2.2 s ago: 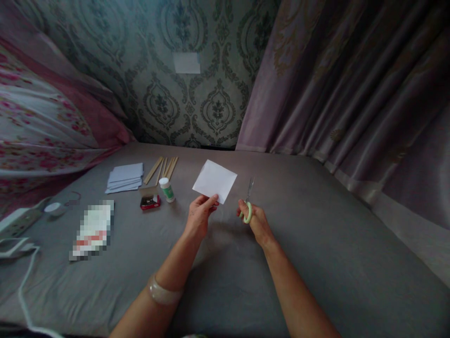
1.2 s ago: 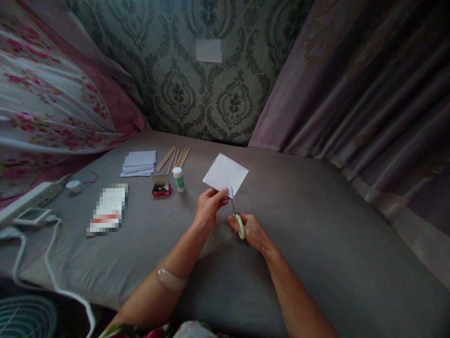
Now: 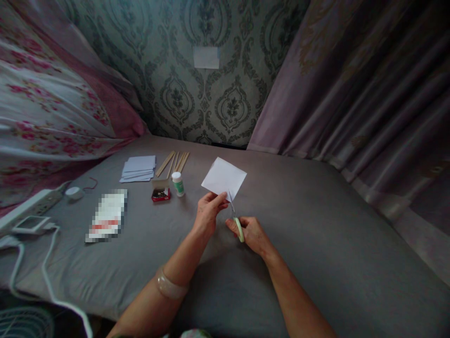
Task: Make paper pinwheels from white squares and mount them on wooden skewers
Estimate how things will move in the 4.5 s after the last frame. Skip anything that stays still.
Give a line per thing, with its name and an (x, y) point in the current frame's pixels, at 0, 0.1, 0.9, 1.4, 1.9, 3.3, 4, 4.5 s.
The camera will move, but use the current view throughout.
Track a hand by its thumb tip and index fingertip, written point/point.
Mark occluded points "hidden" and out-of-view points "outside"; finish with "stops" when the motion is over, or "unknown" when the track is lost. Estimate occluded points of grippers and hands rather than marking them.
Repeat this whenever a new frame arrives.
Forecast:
white paper square: (224, 178) (224, 178) (224, 178) (230, 181) (231, 181) (233, 183) (232, 186) (216, 182)
green-handled scissors: (236, 221) (236, 220) (237, 221) (240, 218) (240, 218) (241, 217) (240, 220) (266, 236)
left hand: (229, 193)/(224, 198) (229, 193)/(224, 198) (229, 193)/(224, 198) (234, 197)/(231, 200) (235, 197)/(232, 201) (236, 199)/(234, 199) (229, 193)/(225, 200) (219, 189)/(216, 195)
right hand: (225, 223)/(237, 234) (225, 223)/(237, 234) (227, 223)/(238, 234) (229, 220)/(239, 230) (230, 219)/(241, 230) (231, 218)/(240, 230) (229, 219)/(238, 232) (257, 235)/(274, 247)

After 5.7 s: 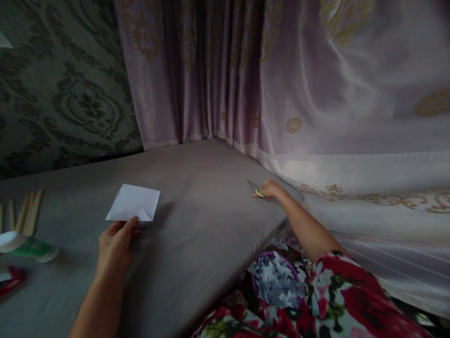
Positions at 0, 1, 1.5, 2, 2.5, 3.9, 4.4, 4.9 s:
white paper square: (134, 204) (156, 216) (154, 219) (163, 222) stops
green and white glue stick: (30, 247) (30, 247) (30, 247) (30, 247) (26, 254) (153, 215) (174, 194) (170, 201)
left hand: (139, 218)/(135, 220) (145, 220)/(141, 219) (144, 226)/(141, 222) (102, 228)/(100, 228) (44, 253)/(2, 260) (157, 213)/(148, 217) (150, 225)/(155, 224) (164, 238)/(169, 232)

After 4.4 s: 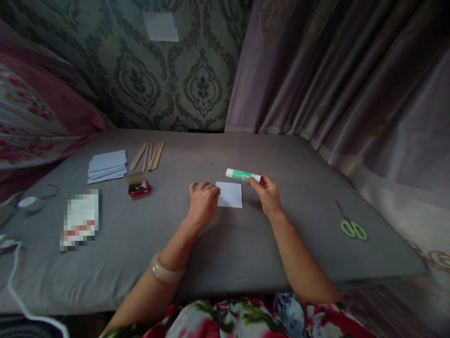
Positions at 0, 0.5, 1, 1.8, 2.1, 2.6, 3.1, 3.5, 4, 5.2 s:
green and white glue stick: (243, 176) (238, 181) (230, 183) (231, 183) (231, 182) (230, 184) (239, 178) (234, 181) stops
left hand: (218, 193)/(221, 194) (224, 209)/(227, 206) (223, 210)/(228, 205) (231, 211)/(230, 200) (231, 212)/(230, 201) stops
right hand: (250, 178)/(252, 176) (237, 178)/(241, 177) (227, 183)/(229, 181) (225, 188)/(226, 185) (226, 186)/(228, 186) (226, 187)/(226, 185) (231, 181)/(233, 181) (227, 185)/(229, 184) stops

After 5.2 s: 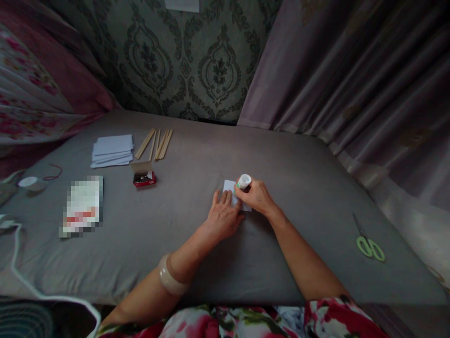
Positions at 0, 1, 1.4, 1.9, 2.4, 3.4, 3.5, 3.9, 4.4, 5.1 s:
green and white glue stick: (243, 184) (242, 182) (241, 182) (241, 181) (242, 180) (266, 175) (268, 175) (298, 176) (301, 174) (258, 185)
left hand: (242, 216)/(240, 201) (242, 216)/(241, 201) (243, 216)/(241, 201) (242, 215)/(240, 201) (242, 216)/(240, 201) (233, 180)/(232, 180) (237, 181)/(234, 178) (239, 185)/(235, 181) (236, 198)/(225, 196) (259, 190)/(256, 177)
right hand: (236, 187)/(237, 186) (235, 186)/(237, 186) (236, 186)/(237, 185) (235, 186)/(236, 186) (236, 186)/(237, 185) (278, 177)/(275, 176) (280, 178)/(276, 177) (311, 180)/(301, 176) (313, 175)/(304, 174) (266, 182)/(262, 182)

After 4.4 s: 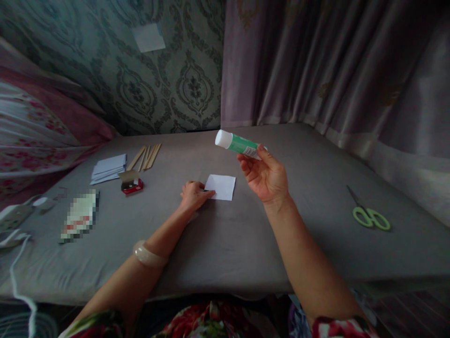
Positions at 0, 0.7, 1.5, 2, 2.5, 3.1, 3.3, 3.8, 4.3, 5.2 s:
white paper square: (220, 187) (220, 187) (218, 187) (217, 185) (216, 186) (216, 184) (215, 185) (215, 189) (212, 189) (205, 183)
green and white glue stick: (240, 145) (212, 165) (138, 173) stops
left hand: (216, 191)/(206, 191) (214, 170)/(216, 162) (144, 174)/(143, 177) unknown
right hand: (257, 145)/(252, 147) (225, 164)/(223, 165) (218, 200)/(217, 195) (223, 196)/(222, 195) (218, 198)/(219, 192) (217, 197)/(220, 200) (217, 198)/(220, 201) (217, 201)/(220, 205) (212, 198)/(214, 203) (207, 208)/(197, 204)

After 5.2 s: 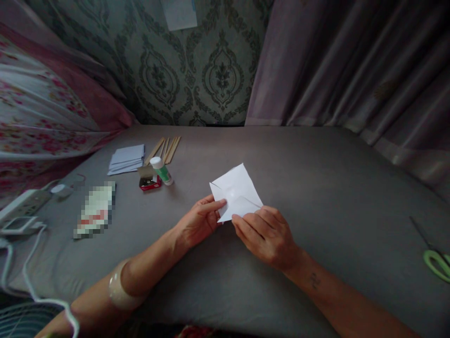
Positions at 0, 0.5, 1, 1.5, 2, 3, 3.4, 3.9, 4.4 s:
left hand: (228, 203)/(231, 195) (233, 204)/(234, 200) (224, 207)/(232, 197) (229, 212)/(235, 209) (233, 211)/(239, 207) (233, 213)/(240, 208) (233, 213)/(240, 208) (235, 211)/(239, 209) (239, 212)/(242, 207)
right hand: (239, 226)/(230, 221) (240, 215)/(239, 221) (241, 213)/(239, 218) (245, 208)/(244, 213) (246, 207)/(245, 211) (246, 206)/(246, 211) (245, 205)/(246, 211) (249, 204)/(247, 209) (248, 203)/(239, 204)

